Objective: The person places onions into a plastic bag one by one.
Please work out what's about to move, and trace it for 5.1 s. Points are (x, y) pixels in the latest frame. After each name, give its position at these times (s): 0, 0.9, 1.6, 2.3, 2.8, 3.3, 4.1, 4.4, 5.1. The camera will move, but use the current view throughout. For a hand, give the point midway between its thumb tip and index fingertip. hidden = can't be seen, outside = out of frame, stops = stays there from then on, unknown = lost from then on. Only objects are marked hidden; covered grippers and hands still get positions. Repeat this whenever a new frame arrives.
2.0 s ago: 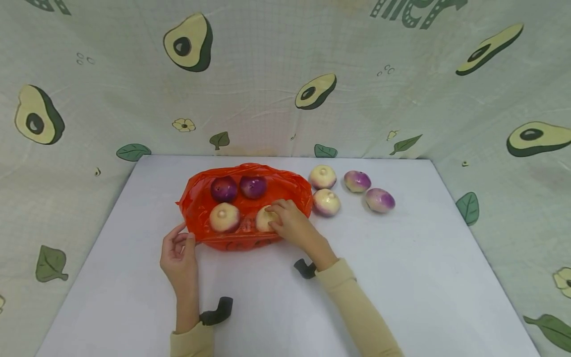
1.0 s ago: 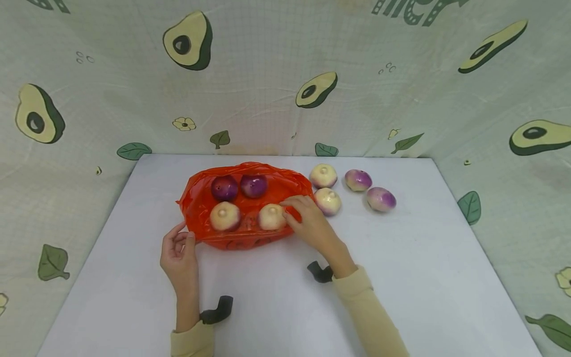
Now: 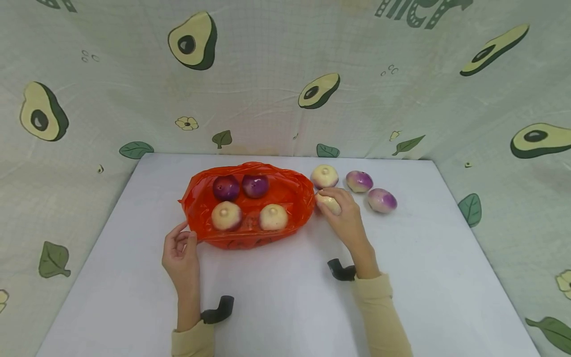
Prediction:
white and purple onion: (328, 203) (328, 203) (328, 201) (327, 200) (328, 201) (328, 206) (325, 220) (325, 226) (330, 207)
right hand: (322, 200) (335, 202) (330, 201) (328, 199) (328, 201) (329, 207) (329, 222) (329, 226) (335, 208)

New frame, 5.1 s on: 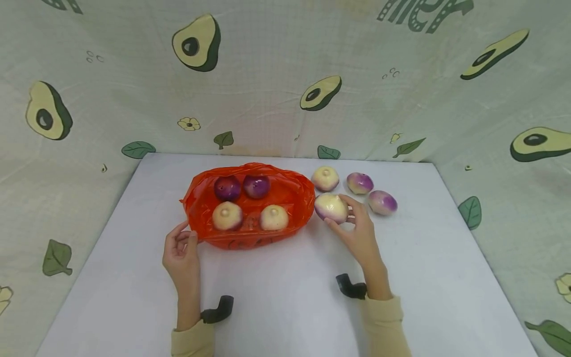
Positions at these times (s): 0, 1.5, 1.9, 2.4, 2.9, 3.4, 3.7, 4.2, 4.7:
white and purple onion: (331, 208) (251, 216) (247, 224) stops
right hand: (335, 209) (247, 215) (247, 223) (255, 220) (276, 203) (304, 190) (321, 184) (331, 179) (327, 179)

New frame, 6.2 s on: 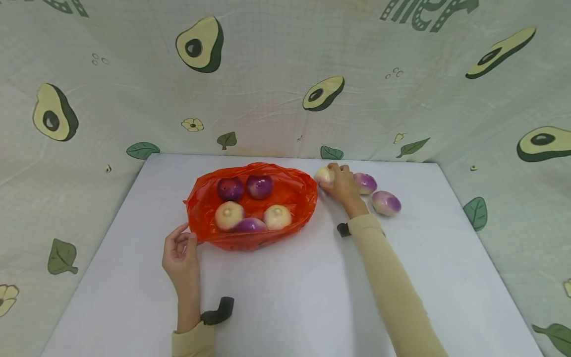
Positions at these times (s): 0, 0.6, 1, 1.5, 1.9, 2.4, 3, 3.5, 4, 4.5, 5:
white onion with purple base: (327, 178) (327, 186) (328, 191) (321, 173) (296, 175) (277, 188) (282, 194) stops
right hand: (327, 175) (326, 184) (327, 188) (324, 174) (299, 176) (276, 188) (281, 194) (285, 195) (288, 188) (311, 185) (339, 185)

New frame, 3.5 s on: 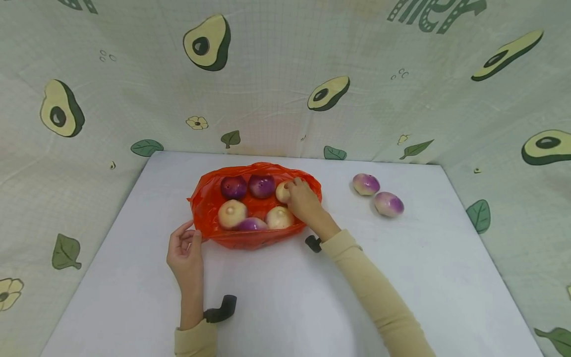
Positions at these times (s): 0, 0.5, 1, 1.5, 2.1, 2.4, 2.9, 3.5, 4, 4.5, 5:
right hand: (288, 194) (292, 187) (315, 184) (343, 185) (376, 192) (388, 196) (398, 198) (400, 200) (402, 201) (402, 203) (394, 207)

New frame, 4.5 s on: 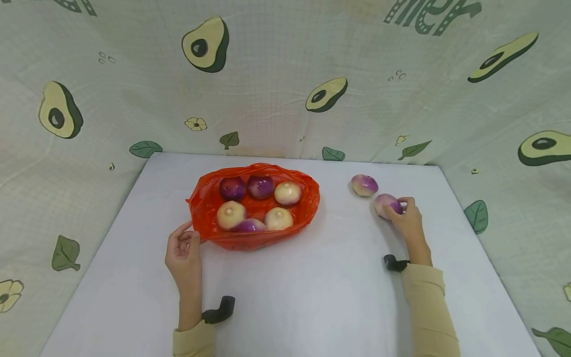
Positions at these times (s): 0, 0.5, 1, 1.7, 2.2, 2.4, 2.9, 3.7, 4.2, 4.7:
pale purple onion: (388, 206) (382, 209) (372, 214) (364, 215) (354, 206) (347, 204) (316, 203) (279, 206) (270, 203) (263, 206)
right hand: (400, 203) (392, 208) (382, 211) (371, 212) (362, 204) (352, 201) (319, 201) (277, 203) (267, 199) (261, 203)

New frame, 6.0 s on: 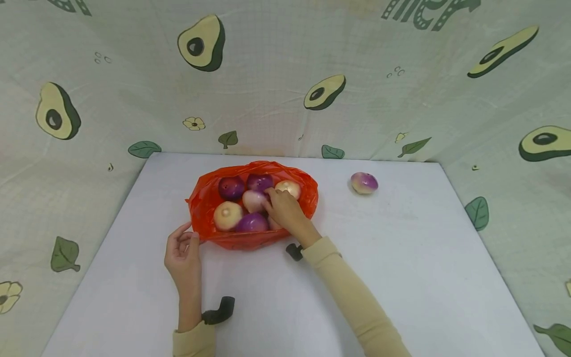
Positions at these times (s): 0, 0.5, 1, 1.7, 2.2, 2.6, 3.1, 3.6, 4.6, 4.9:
purple onion with cream underside: (364, 183) (364, 183) (364, 183) (364, 183) (362, 182) (362, 182) (362, 183) (355, 188) (343, 183) (331, 183)
right hand: (264, 197) (270, 197) (310, 176) (360, 177) (364, 181) (366, 180) (366, 182) (358, 187) (350, 181) (337, 181)

